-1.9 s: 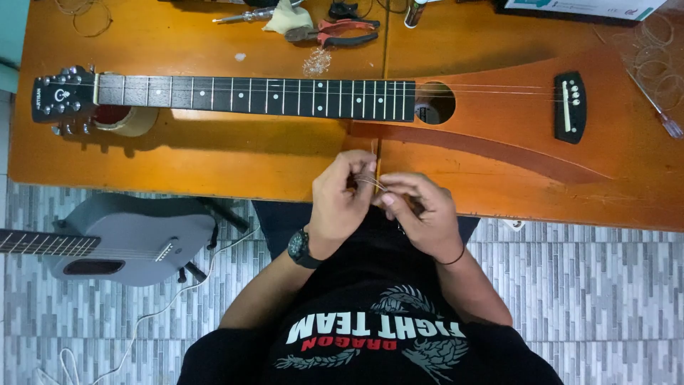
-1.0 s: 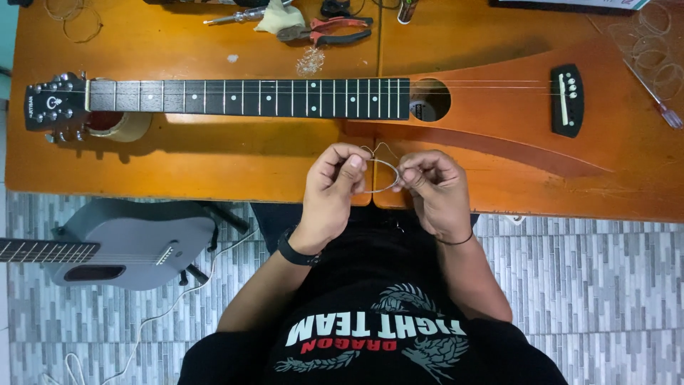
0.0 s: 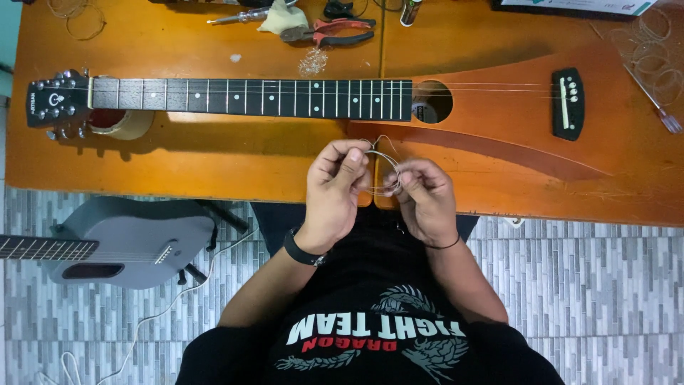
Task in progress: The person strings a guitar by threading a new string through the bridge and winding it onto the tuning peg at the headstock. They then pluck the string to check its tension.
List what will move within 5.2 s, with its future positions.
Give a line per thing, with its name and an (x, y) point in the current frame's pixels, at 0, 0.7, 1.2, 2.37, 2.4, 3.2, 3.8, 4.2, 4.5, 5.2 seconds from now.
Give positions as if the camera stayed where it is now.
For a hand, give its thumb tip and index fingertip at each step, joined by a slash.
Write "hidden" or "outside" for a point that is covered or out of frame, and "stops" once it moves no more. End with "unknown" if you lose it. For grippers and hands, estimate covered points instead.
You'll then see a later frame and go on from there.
thin metal guitar string: (382, 171) (393, 170) (372, 170) (351, 143) (348, 150) (364, 152) (425, 153) (545, 144) (546, 60) (490, 85)
left hand: (358, 151)/(368, 144) (358, 152)/(360, 133) (247, 136)/(235, 108) (170, 122)/(134, 102) (155, 121)/(117, 103) (105, 100)/(116, 104) (228, 104)/(229, 107) (570, 208)/(575, 181) (562, 152)/(552, 145) (486, 72)/(491, 76)
right hand: (402, 172)/(398, 165) (421, 179)/(420, 167) (520, 177)/(541, 163) (524, 166)/(516, 160) (535, 163)/(525, 159) (602, 166)/(614, 147) (653, 185)/(658, 162) (560, 172)/(567, 161) (579, 159)/(579, 156) (589, 93)/(576, 94)

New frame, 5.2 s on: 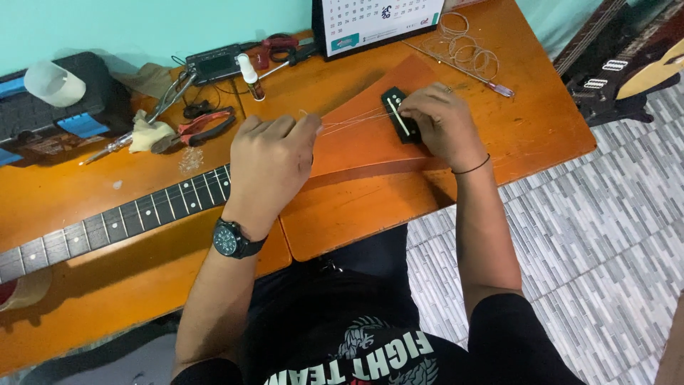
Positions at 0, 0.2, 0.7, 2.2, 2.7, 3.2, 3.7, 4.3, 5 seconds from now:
thin metal guitar string: (326, 130) (323, 133) (328, 138) (372, 159) (393, 170) (392, 142) (359, 123) (383, 109) (364, 125)
left hand: (308, 127)/(314, 128) (307, 135)/(316, 134) (310, 141)/(319, 140) (181, 167)/(181, 175) (364, 138)/(353, 112) (382, 124)/(379, 120) (358, 123)/(352, 118) (326, 126)/(324, 135) (338, 122)/(337, 131)
right hand: (409, 104)/(399, 109) (403, 110)/(397, 110) (394, 117)/(394, 117) (407, 111)/(395, 116) (404, 113)/(395, 119) (404, 111)/(396, 114) (401, 104)/(391, 98) (83, 63)/(93, 60) (82, 66)/(95, 67)

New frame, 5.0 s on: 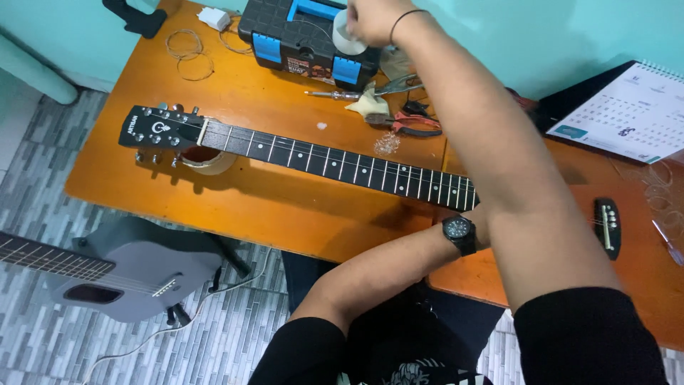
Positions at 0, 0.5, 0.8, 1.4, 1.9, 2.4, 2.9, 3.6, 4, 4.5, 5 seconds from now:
thin metal guitar string: (556, 213) (541, 215) (531, 216) (545, 204) (552, 202) (556, 203) (560, 203) (578, 198) (630, 192) (644, 186) (633, 188)
white bridge pin: hidden hidden (648, 227) (650, 230) (627, 227) (624, 228) (622, 226) (613, 226) (613, 227) (608, 226) (606, 225)
left hand: (514, 191)/(505, 197) (538, 211)/(538, 206) (538, 199)/(539, 201) (545, 192)/(543, 195) (550, 191)/(552, 194) (555, 191)/(555, 193) (558, 191)/(560, 194) (577, 193)/(580, 197) (627, 187)/(623, 190) (642, 178)/(631, 181) (629, 182)/(624, 185)

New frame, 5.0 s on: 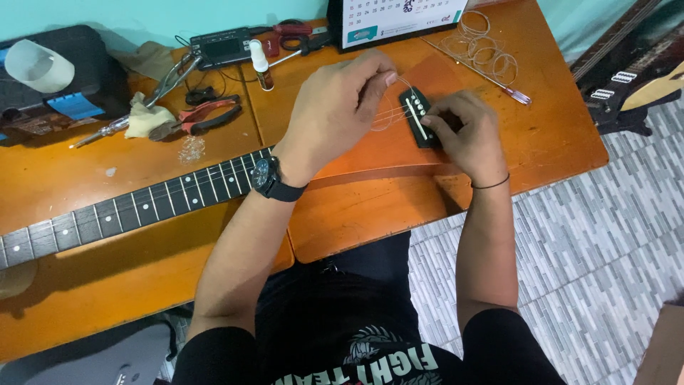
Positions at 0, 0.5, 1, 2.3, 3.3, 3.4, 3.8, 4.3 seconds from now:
thin metal guitar string: (398, 79) (382, 82) (369, 87) (361, 126) (301, 138) (264, 117) (194, 145) (137, 200)
white bridge pin: (424, 119) (424, 117) (422, 116) (425, 117) (409, 126) (408, 127) (400, 131) (400, 131)
left hand: (388, 76)/(391, 79) (370, 84)/(374, 84) (358, 88)/(360, 88) (345, 126)/(346, 122) (234, 151)/(225, 153) (197, 160)/(187, 160) (18, 222)/outside outside
right hand: (425, 116)/(431, 118) (432, 115)/(431, 114) (428, 114)/(432, 118) (428, 115)/(431, 110) (390, 119)/(385, 125) (366, 122)/(363, 127) (255, 121)/(258, 117) (232, 148)/(235, 131)

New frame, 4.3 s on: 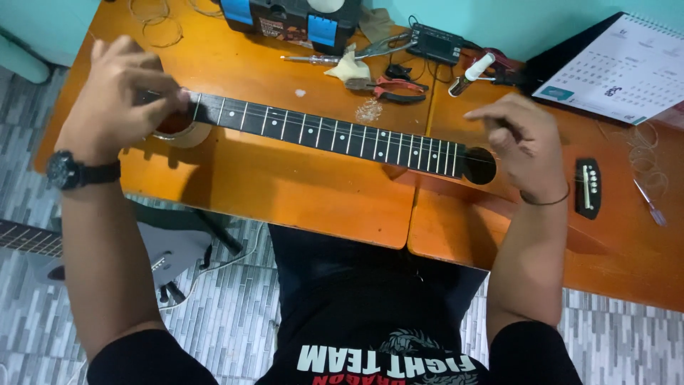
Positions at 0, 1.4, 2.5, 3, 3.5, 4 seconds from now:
thin metal guitar string: (321, 126) (112, 101) (74, 99) (108, 97) stops
left hand: (183, 93)/(175, 102) (90, 118)/(90, 115) (59, 106)/(61, 103) (91, 116)/(91, 106) (94, 116)/(97, 108) (93, 115)/(97, 110)
right hand: (494, 131)/(469, 117) (116, 91)/(126, 92) (93, 92)/(89, 96) (136, 79)/(129, 85) (124, 82)/(124, 86) (140, 80)/(135, 89)

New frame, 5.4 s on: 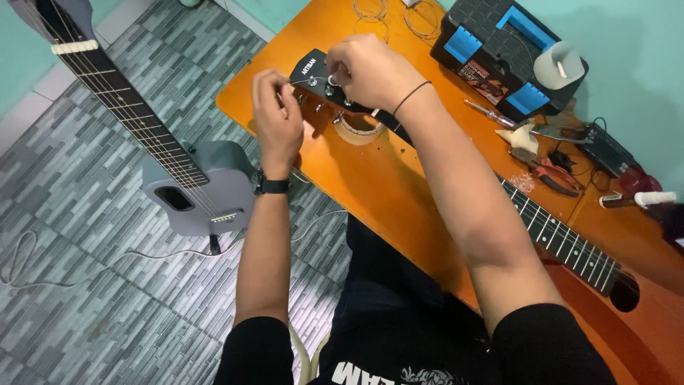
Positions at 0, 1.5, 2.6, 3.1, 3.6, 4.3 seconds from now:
thin metal guitar string: (302, 81) (293, 95) (308, 89) (295, 87) stops
left hand: (287, 87)/(290, 89) (287, 98)/(257, 100) (288, 82)/(287, 88) (281, 88)/(284, 97) stops
right hand: (340, 73)/(335, 76) (313, 74)/(305, 87) (350, 115)/(327, 87) (312, 85)/(302, 84) (318, 82)/(307, 92) (330, 70)/(311, 60)

